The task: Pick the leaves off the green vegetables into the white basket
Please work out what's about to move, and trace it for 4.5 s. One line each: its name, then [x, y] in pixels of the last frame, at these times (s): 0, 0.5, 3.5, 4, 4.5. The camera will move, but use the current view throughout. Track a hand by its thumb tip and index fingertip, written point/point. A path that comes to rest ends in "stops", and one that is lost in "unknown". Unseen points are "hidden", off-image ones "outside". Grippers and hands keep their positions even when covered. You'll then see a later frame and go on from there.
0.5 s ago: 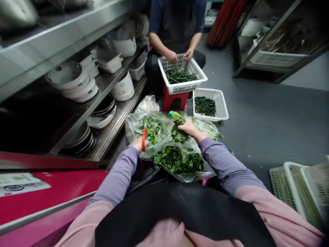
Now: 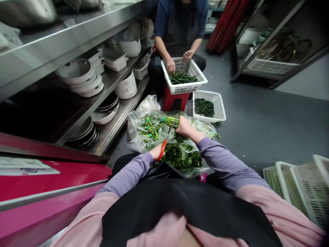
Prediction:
red-handled scissors: [151, 134] [152, 139] [152, 118] [171, 123] [163, 132]
bunch of leafy greens: [176, 124] [165, 122] hidden hidden hidden
right hand: [177, 130]/[178, 121] [167, 126]/[166, 121] [190, 147]/[190, 146] [176, 158]/[179, 146] [189, 157]/[183, 155]

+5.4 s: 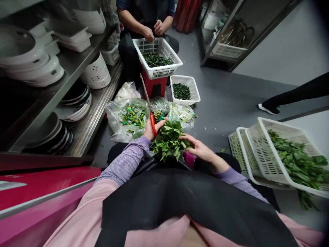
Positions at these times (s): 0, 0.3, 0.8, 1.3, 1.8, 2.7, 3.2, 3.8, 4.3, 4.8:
red-handled scissors: [151, 113] [152, 112] [154, 112] [152, 109] [153, 110] [152, 108] [150, 111] [148, 114] [155, 134] [148, 131]
bunch of leafy greens: [168, 139] [166, 139] [162, 140] [166, 137] [167, 139] [162, 137] [156, 137] [173, 112] [166, 116] [157, 116]
right hand: [187, 145]/[184, 137] [168, 115]/[170, 97] [160, 141]/[159, 124] [165, 136]/[166, 126] [168, 129]/[164, 124] [159, 137]/[158, 123] [153, 137]/[148, 134] [169, 123]/[171, 117] [168, 123]/[169, 118] [159, 122]/[160, 118]

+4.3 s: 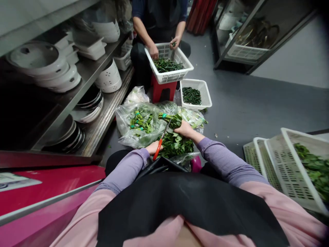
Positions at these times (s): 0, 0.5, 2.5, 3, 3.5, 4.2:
red-handled scissors: [161, 141] [154, 137] [108, 134] [113, 140] [117, 144] [117, 144]
bunch of leafy greens: [174, 122] [164, 121] [182, 134] [181, 131] [178, 120] [184, 138]
left hand: [161, 149]/[160, 149] [156, 145]/[154, 141] [110, 127]/[107, 130] unknown
right hand: [175, 130]/[177, 124] [166, 128]/[167, 124] [178, 142]/[177, 138] [175, 138]/[177, 137] [172, 124]/[175, 121] [185, 138]/[188, 132]

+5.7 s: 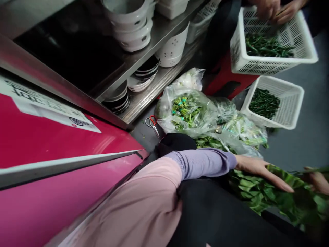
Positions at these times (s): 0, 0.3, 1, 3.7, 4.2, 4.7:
bunch of leafy greens: [272, 192] [264, 176] [266, 174] hidden [245, 150] [249, 145]
left hand: [286, 190]/[292, 190] [285, 179]/[296, 177] [270, 175]/[277, 167] unknown

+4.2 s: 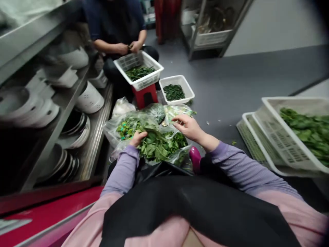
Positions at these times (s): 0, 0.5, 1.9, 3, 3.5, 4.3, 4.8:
bunch of leafy greens: [153, 142] [141, 143] [148, 141] [150, 142] [148, 143] stops
left hand: [146, 132]/[148, 130] [137, 142]/[143, 127] [144, 141]/[146, 129] [142, 137]/[145, 126] [143, 139]/[145, 129] [138, 135]/[141, 127] [139, 139]/[141, 129]
right hand: [175, 125]/[172, 124] [144, 136]/[142, 124] [156, 121]/[156, 123] [159, 125]/[156, 128] [153, 131]/[156, 131] [155, 128]/[159, 128] [153, 133]/[153, 129]

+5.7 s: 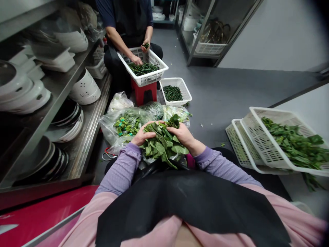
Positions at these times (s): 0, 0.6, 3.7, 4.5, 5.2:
bunch of leafy greens: [160, 141] [157, 141] hidden [130, 133] [131, 131]
right hand: [167, 128]/[164, 126] [160, 134]/[160, 130] [178, 121]/[174, 122] [140, 123]/[140, 127] [135, 121]/[137, 125]

